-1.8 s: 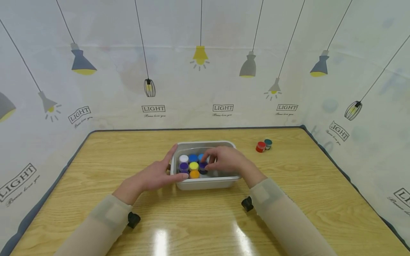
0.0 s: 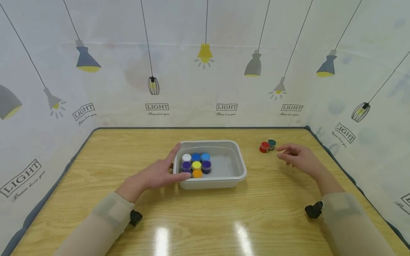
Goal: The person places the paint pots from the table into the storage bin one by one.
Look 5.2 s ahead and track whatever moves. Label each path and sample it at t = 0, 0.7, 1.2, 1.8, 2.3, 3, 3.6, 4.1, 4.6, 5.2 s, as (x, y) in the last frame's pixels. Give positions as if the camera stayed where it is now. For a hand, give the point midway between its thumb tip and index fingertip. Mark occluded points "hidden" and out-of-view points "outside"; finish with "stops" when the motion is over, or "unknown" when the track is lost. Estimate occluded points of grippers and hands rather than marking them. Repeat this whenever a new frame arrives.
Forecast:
dark green paint pot: (272, 144) (272, 144) (271, 144) (275, 145) (276, 142) (247, 148) (220, 155) (208, 158) (208, 166) (208, 171)
right hand: (274, 151) (271, 141) (268, 142) (271, 143) (273, 140) (246, 149) (221, 155) (210, 157) (210, 164) (209, 169)

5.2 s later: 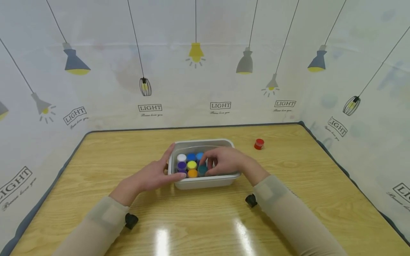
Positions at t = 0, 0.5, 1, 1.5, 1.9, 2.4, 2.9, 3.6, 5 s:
right hand: (204, 169) (204, 170) (204, 170) (204, 170) (203, 166) (209, 151) (233, 147) (259, 142) (255, 142)

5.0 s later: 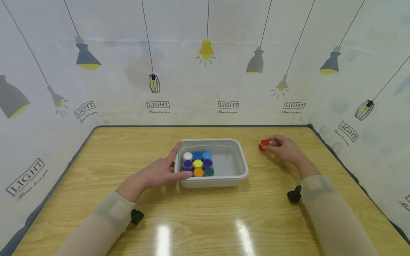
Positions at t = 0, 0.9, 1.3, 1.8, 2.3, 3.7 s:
red paint pot: (264, 145) (239, 140) (224, 148) (217, 150) (217, 155) (217, 159)
right hand: (262, 143) (239, 140) (225, 147) (217, 149) (217, 154) (218, 157)

